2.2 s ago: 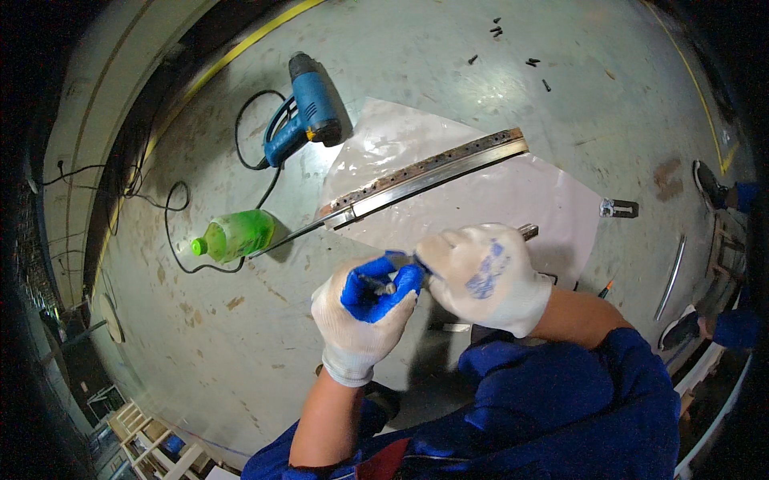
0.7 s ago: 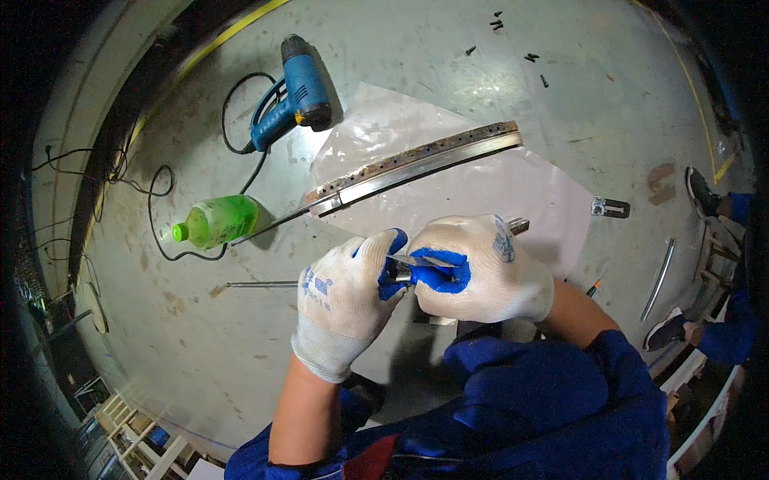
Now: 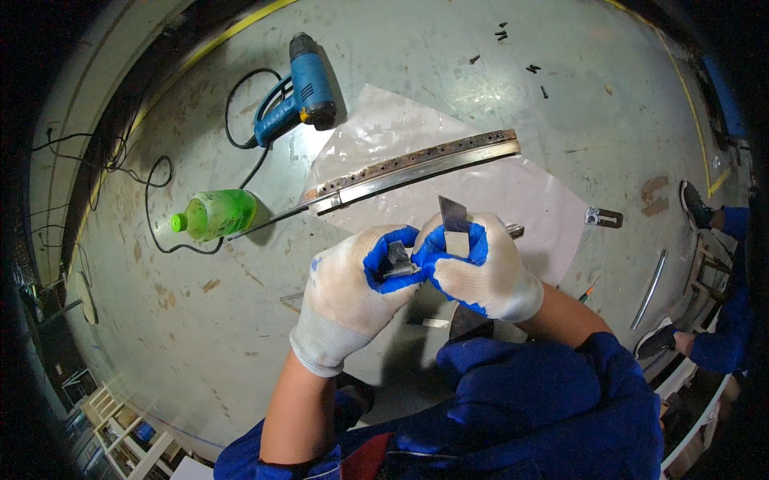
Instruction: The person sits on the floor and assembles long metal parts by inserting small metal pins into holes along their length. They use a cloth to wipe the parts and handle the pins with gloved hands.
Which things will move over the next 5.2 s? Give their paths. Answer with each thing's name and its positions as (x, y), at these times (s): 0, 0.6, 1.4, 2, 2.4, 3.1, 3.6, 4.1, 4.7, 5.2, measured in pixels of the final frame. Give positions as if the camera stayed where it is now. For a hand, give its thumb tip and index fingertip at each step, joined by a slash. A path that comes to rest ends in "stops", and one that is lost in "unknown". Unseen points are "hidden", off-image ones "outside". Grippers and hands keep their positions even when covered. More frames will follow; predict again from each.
long dark metal bar with holes: (514, 230) (514, 230) (514, 230) (514, 230) (514, 230) (514, 230) (514, 230) (514, 230) (431, 263) (437, 257)
long thin shiny metal strip: (398, 259) (366, 249) (281, 245) (495, 166) (510, 145) (524, 141) (524, 140) (534, 136) stops
blade with tape-wrapped handle: (455, 228) (454, 234) (411, 226) stops
left hand: (419, 280)/(401, 236) (402, 254)/(380, 224) (167, 229)/(222, 180) (309, 222)/(318, 214) (348, 251)/(349, 233) (362, 260)/(359, 241) (364, 263)/(359, 242) (338, 308)/(327, 262) (331, 307)/(322, 289) (327, 305)/(322, 288)
right hand: (428, 272)/(416, 257) (427, 266)/(427, 262) (401, 249)/(401, 196) (511, 181)/(505, 160) (524, 152)/(515, 137) (538, 147)/(533, 137) (539, 147)/(534, 134) (537, 215)/(526, 191) (516, 241)/(516, 218) (517, 235)/(521, 208)

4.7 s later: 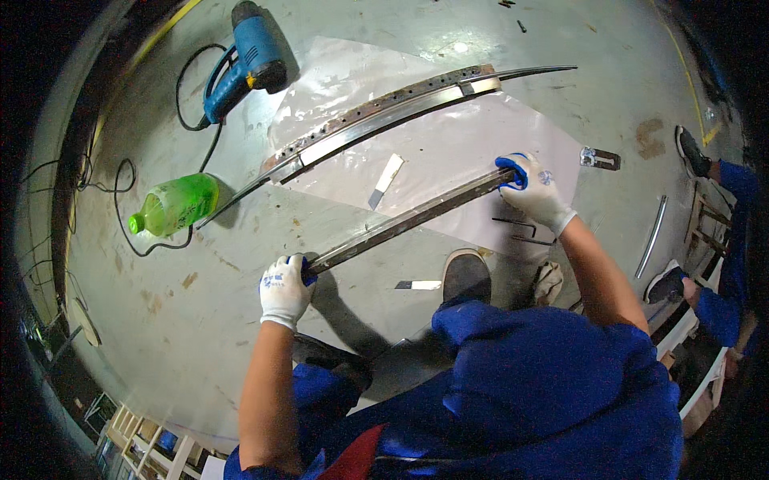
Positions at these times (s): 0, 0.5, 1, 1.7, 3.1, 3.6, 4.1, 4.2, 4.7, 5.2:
long dark metal bar with holes: (408, 220) (411, 212) (403, 226) (408, 235) (426, 235) (425, 235) (429, 235) (430, 235) (430, 238) (436, 242)
blade with tape-wrapped handle: (418, 284) (418, 284) (418, 284) (456, 261) (496, 162) (483, 172) (469, 181) (493, 167) (475, 178) (472, 189)
left hand: (313, 281)/(301, 263) (308, 280)/(300, 262) (299, 319)/(295, 301) (293, 341)/(281, 321) (299, 359)/(290, 345) (299, 362)/(289, 346) (304, 362)/(296, 348) (305, 364)/(296, 349) (308, 366)/(299, 347) (311, 369)/(307, 348)
right hand: (506, 188)/(503, 163) (506, 181)/(508, 151) (443, 276)/(449, 260) (454, 267)/(452, 248) (505, 171)/(495, 160) (495, 183)/(487, 169) (485, 193)/(478, 178) (494, 185)/(488, 173) (480, 194)/(472, 179) (471, 212)/(462, 193)

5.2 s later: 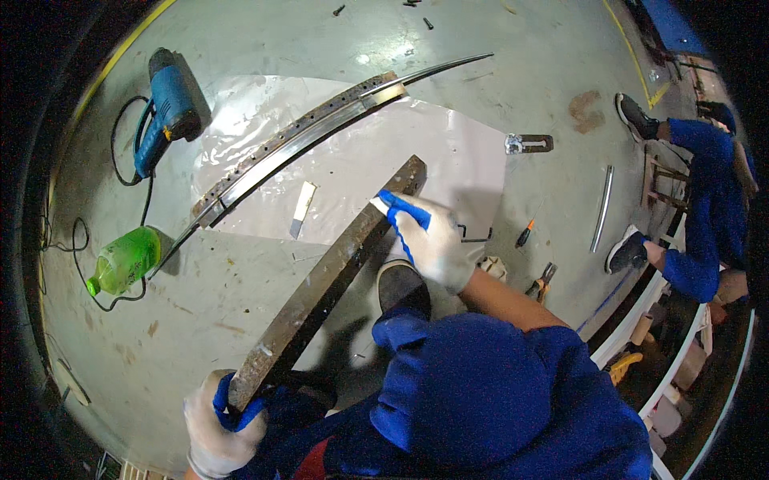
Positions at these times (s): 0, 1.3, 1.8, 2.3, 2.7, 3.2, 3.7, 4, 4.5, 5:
long dark metal bar with holes: (334, 271) (326, 255) (281, 288) (311, 299) (313, 299) (306, 308) (301, 308) (301, 311) (297, 313) (299, 285)
blade with tape-wrapped handle: (380, 204) hidden (342, 215) (332, 234) (340, 238) (328, 253) (297, 283) (305, 276) (302, 288) (387, 306)
left hand: (253, 402)/(245, 384) (234, 345)/(221, 333) (251, 376)/(223, 355) (275, 390)/(239, 365) (278, 393)/(242, 367) (286, 389)/(245, 367) (281, 376)/(241, 357) (281, 383)/(242, 364) (280, 374)/(238, 360) (262, 372)/(224, 354)
right hand: (382, 227)/(372, 210) (378, 204)/(383, 186) (354, 227)/(356, 215) (356, 239)/(346, 217) (362, 242)/(349, 229) (347, 268)/(338, 247) (336, 301)/(324, 281) (331, 293)/(316, 271) (331, 314)/(317, 273) (365, 285)/(355, 292)

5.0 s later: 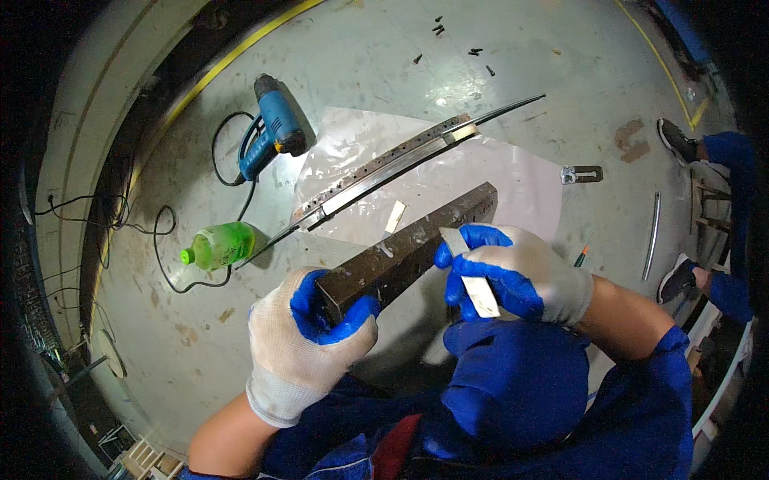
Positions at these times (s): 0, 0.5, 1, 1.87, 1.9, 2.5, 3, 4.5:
blade with tape-wrapped handle: (470, 274) (401, 245) (387, 251) (402, 253) (404, 249) (399, 258) (398, 255) (394, 236)
left hand: (368, 313)/(338, 296) (363, 300)/(336, 287) (355, 301)/(333, 293) (359, 301)/(331, 290) (359, 301)/(331, 290) (367, 313)/(338, 294) (354, 303)/(327, 290) (358, 302)/(331, 289)
right hand: (457, 254)/(447, 265) (434, 269)/(441, 252) (430, 272)/(428, 259) (447, 271)/(436, 249) (449, 273)/(434, 247) (442, 280)/(427, 255) (444, 281)/(429, 251) (420, 264)/(425, 248)

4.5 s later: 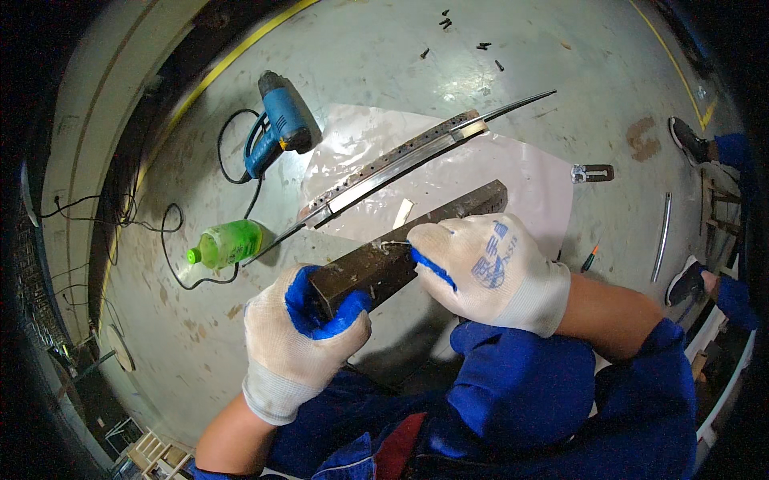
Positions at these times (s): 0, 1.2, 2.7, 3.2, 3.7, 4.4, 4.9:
long dark metal bar with holes: (406, 246) (390, 279) (406, 274) (411, 243) (393, 249) (424, 207) (404, 197)
blade with tape-wrapped handle: (396, 244) (407, 273) (404, 261) (491, 223) (532, 205) stops
left hand: (361, 309)/(334, 294) (375, 335)/(349, 300) (363, 346)/(341, 313) (307, 314)/(308, 304) (307, 300)/(303, 292) (389, 275)/(369, 241) (350, 253)/(342, 228)
right hand: (424, 269)/(430, 253) (422, 278)/(403, 248) (421, 258)/(411, 228) (498, 217)/(512, 175) (421, 253)/(405, 221) (417, 186)/(417, 196) (405, 202)/(396, 203)

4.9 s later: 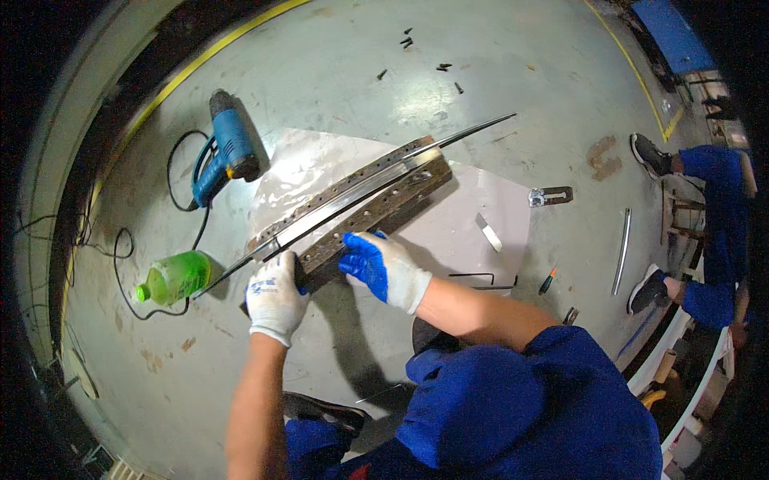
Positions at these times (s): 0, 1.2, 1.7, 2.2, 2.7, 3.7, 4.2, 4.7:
long dark metal bar with holes: (354, 228) (370, 183) (362, 185) (338, 195) (334, 201) (341, 195) (342, 195) (353, 186)
left hand: (300, 287)/(291, 261) (290, 252)/(282, 221) (288, 246)/(284, 216) (263, 270)/(235, 232) (271, 260)/(244, 250) (263, 259)/(251, 239) (263, 260)/(248, 241) (244, 269)/(223, 237)
right hand: (356, 233)/(346, 235) (347, 199)/(336, 207) (433, 170)/(432, 170) (444, 161)/(454, 139) (442, 150)/(451, 153) (443, 147)/(452, 156) (438, 147)/(450, 153) (481, 166)/(489, 165)

